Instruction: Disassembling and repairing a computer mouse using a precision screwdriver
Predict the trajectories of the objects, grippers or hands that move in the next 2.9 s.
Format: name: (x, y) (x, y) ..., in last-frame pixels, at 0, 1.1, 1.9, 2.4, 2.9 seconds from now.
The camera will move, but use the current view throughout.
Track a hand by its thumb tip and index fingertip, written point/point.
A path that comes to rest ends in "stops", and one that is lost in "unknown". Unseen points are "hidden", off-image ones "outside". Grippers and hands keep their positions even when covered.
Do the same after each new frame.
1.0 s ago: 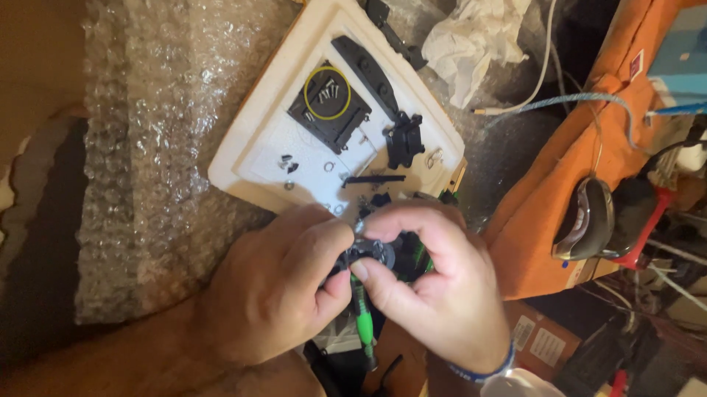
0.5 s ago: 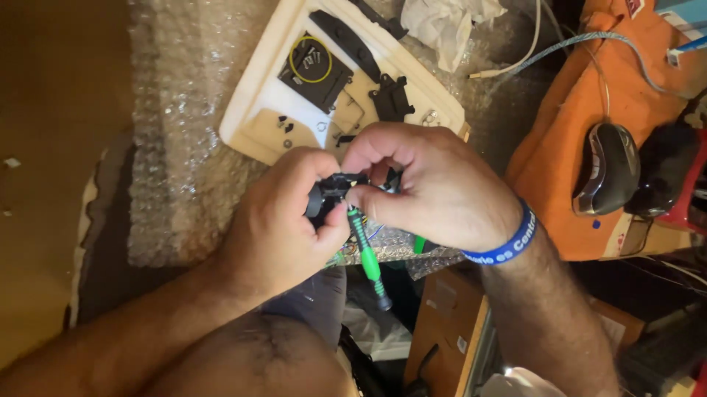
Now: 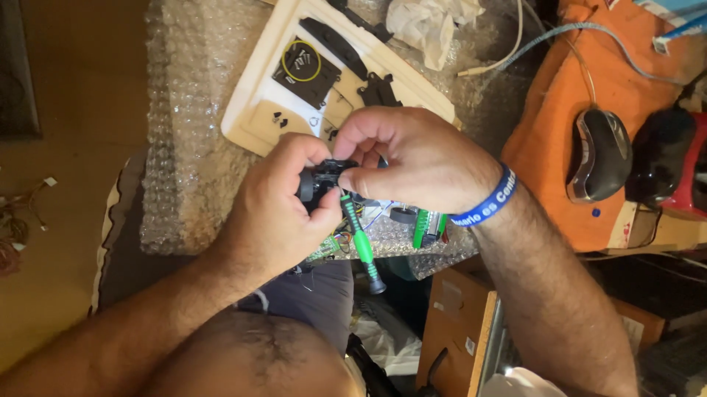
black plastic wheel assembly: (325, 180) (325, 194) (342, 186) (339, 185) (336, 182)
left hand: (329, 192)/(325, 160) (325, 186)/(339, 177) (313, 183)/(328, 180) (310, 186)/(323, 178) (312, 190)/(325, 168)
right hand: (348, 179)/(338, 164) (347, 176)/(362, 138) (372, 186)/(363, 171) (358, 185)/(354, 168) (355, 185)/(356, 165)

